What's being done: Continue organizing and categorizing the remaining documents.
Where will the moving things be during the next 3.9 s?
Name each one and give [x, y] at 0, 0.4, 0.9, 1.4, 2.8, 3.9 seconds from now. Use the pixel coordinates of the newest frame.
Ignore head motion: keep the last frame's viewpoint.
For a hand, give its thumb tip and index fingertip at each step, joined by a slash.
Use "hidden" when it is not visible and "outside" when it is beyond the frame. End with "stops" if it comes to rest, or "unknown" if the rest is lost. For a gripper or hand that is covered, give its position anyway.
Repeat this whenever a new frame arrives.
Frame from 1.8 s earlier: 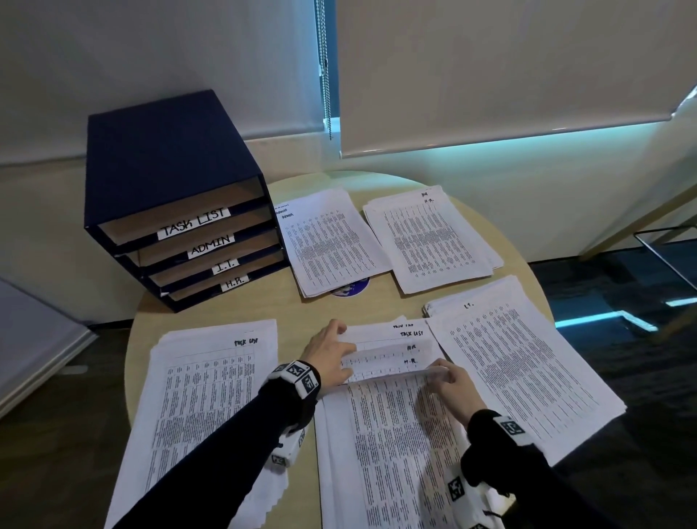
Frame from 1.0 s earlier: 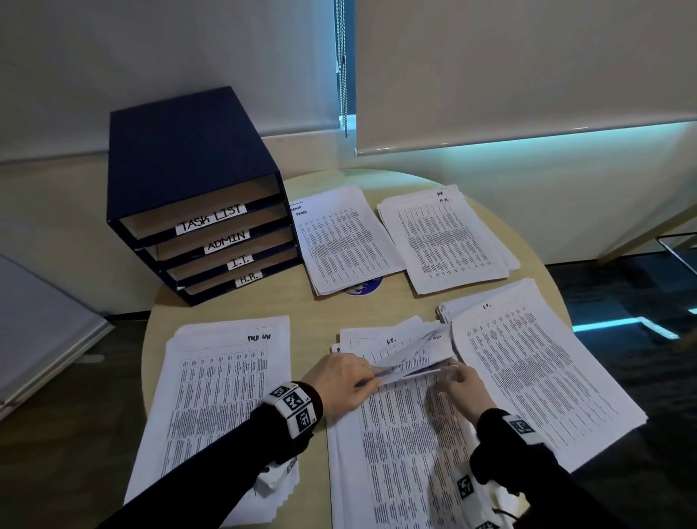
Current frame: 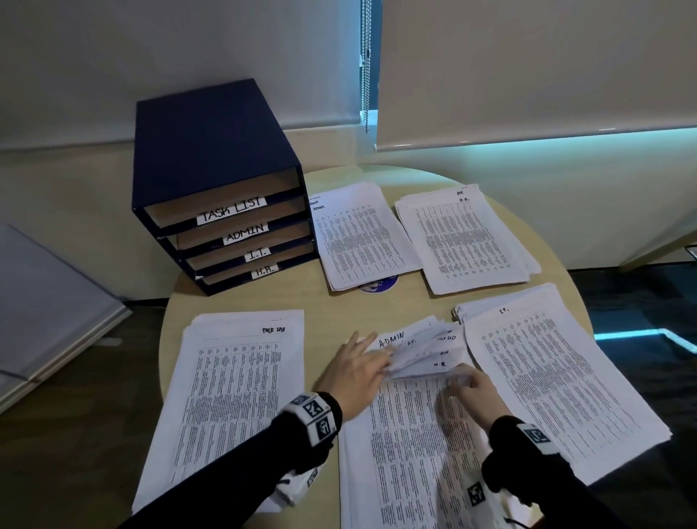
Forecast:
bunch of printed sheets marked ADMIN: [414, 455] [413, 453] [413, 451] [412, 451] [420, 439] [401, 430]
printed sheet with large ADMIN heading: [401, 340] [401, 338] [388, 354] [373, 352] [325, 274] [384, 332]
left hand: [385, 368]/[392, 360] [365, 334]/[366, 319] [382, 365]/[377, 362] [375, 365]/[376, 349] [274, 220]/[277, 220] [331, 338]/[333, 330]
right hand: [453, 390]/[448, 390] [450, 391]/[440, 382] [447, 390]/[436, 378] [450, 393]/[442, 385] [469, 381]/[462, 379] [439, 369]/[432, 353]

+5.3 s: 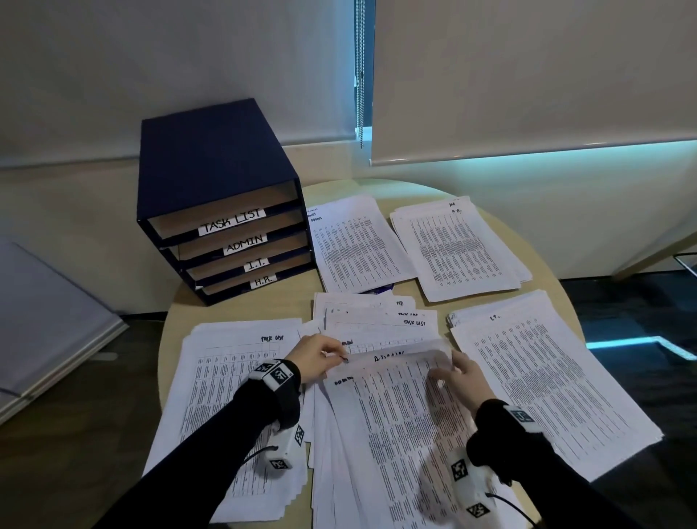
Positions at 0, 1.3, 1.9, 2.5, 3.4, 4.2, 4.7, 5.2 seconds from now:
bunch of printed sheets marked ADMIN: [408, 434] [413, 453] [409, 331] [394, 292] [363, 235] [359, 242] stops
bunch of printed sheets marked H.R.: [389, 404] [389, 404] [389, 404] [389, 404] [389, 404] [389, 404] [397, 432] [394, 434]
left hand: [341, 356]/[347, 357] [333, 350]/[341, 346] [354, 290]/[347, 266] [345, 312]/[340, 309] [334, 346]/[337, 340] [354, 358]/[356, 339] [351, 366]/[348, 354] [354, 356]/[353, 357]
right hand: [431, 373]/[431, 363] [445, 388]/[447, 389] [456, 307]/[453, 296] [430, 308]/[436, 305] [418, 275]/[413, 269] [438, 385]/[432, 373] [438, 388]/[432, 373] [438, 378]/[448, 356]

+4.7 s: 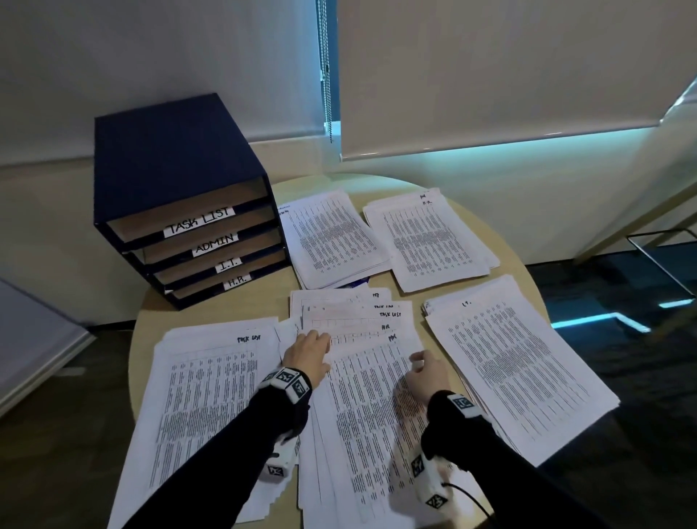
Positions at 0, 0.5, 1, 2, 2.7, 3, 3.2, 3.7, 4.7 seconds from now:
left hand: [330, 360]/[327, 348] [332, 349]/[331, 351] [331, 352]/[330, 345] [330, 347]/[323, 355] [319, 341]/[320, 346] [318, 335]/[317, 341] [314, 334]/[315, 340] [340, 338]/[344, 340] [338, 346]/[335, 346]
right hand: [416, 375]/[410, 361] [416, 365]/[424, 343] [410, 354]/[407, 365] [402, 358]/[404, 354] [409, 370]/[411, 371] [405, 361]/[412, 365] [410, 372]/[412, 369] [409, 379]/[412, 384] [402, 367]/[406, 351]

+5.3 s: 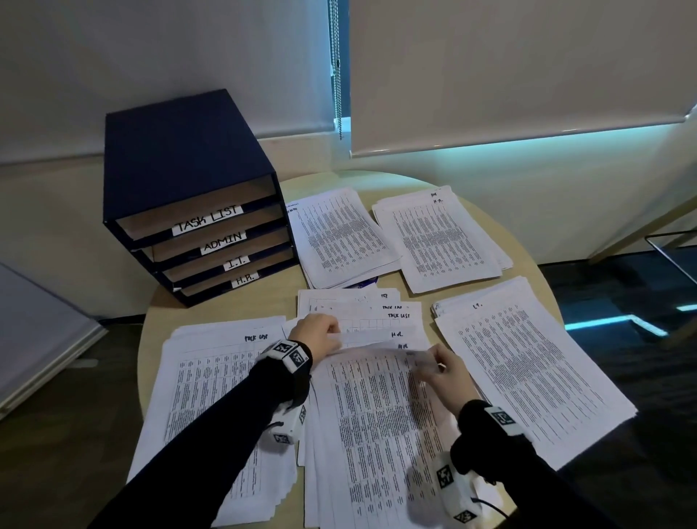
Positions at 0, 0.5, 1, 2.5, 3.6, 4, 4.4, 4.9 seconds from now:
bunch of printed sheets marked H.R.: [383, 428] [381, 433] [386, 430] [394, 427] [363, 296] [362, 286] [355, 267] [437, 232]
left hand: [334, 343]/[335, 343] [342, 346]/[330, 351] [344, 329]/[342, 293] [346, 363]/[345, 359] [315, 286]/[305, 270] [311, 297]/[299, 283] [324, 278]/[302, 275] [345, 328]/[348, 321]
right hand: [413, 370]/[424, 367] [412, 373]/[420, 375] [420, 375]/[428, 347] [426, 380]/[418, 366] [398, 278]/[413, 274] [402, 299]/[402, 292] [405, 311]/[402, 298] [491, 259]/[487, 253]

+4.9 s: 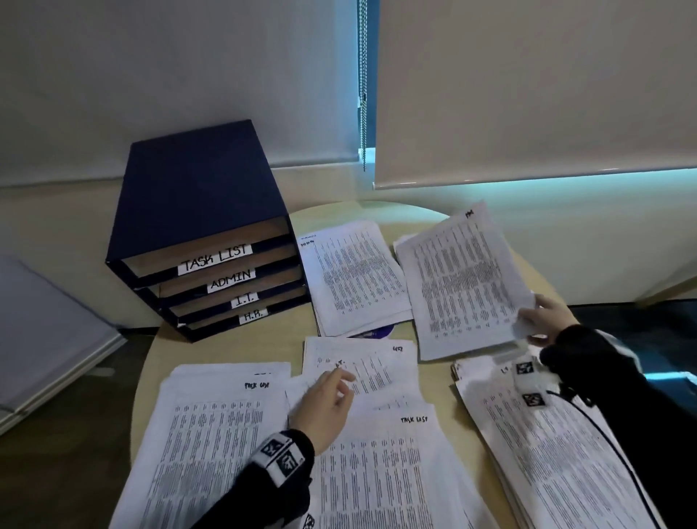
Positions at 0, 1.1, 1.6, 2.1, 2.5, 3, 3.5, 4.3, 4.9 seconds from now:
bunch of printed sheets marked TASK LIST: [381, 485] [367, 512] [385, 519] outside [382, 522] [376, 528] [381, 527] [413, 519] [414, 516]
left hand: [351, 388]/[356, 379] [327, 426]/[327, 426] [306, 408]/[320, 416] [327, 440]/[325, 432] [324, 420]/[328, 412] [328, 427]/[328, 432] [321, 443]/[324, 445] [323, 433]/[309, 440] [313, 355]/[294, 324]
right hand: [524, 317]/[519, 311] [420, 448]/[429, 455] [442, 458]/[432, 434] [445, 476]/[444, 481] [431, 458]/[439, 468] [423, 462]/[429, 469] [425, 468]/[441, 446] [444, 453]/[434, 416] [438, 451]/[444, 425]

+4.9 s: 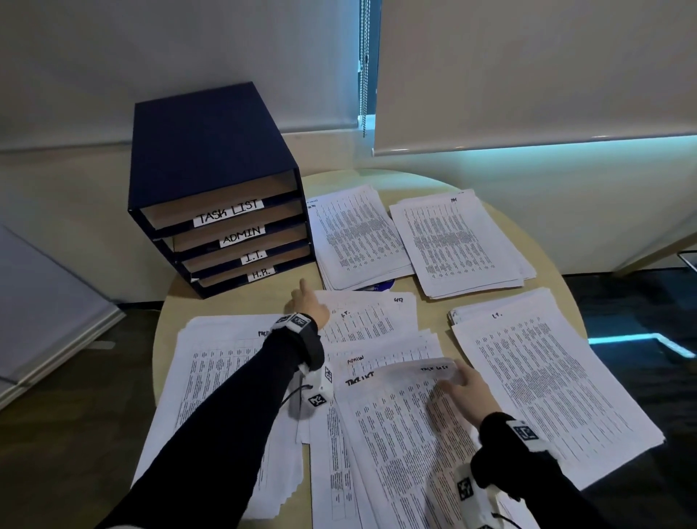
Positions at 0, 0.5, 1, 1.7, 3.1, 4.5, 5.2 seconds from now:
bunch of printed sheets marked TASK LIST: [414, 447] [413, 443] [419, 449] [409, 438] [399, 445] stops
printed sheet marked TASK LIST: [368, 301] [381, 320] [346, 227] [373, 342] hidden hidden hidden
left hand: [322, 306]/[302, 278] [338, 325]/[347, 318] [277, 192]/[284, 185] [333, 349]/[329, 350] [323, 350]/[327, 359] [348, 370]/[349, 369] [336, 350]/[330, 350]
right hand: [437, 382]/[442, 363] [437, 378]/[443, 359] [450, 382]/[447, 384] [440, 375]/[433, 372] [437, 380]/[445, 383] [433, 376]/[430, 369] [432, 379]/[442, 351]

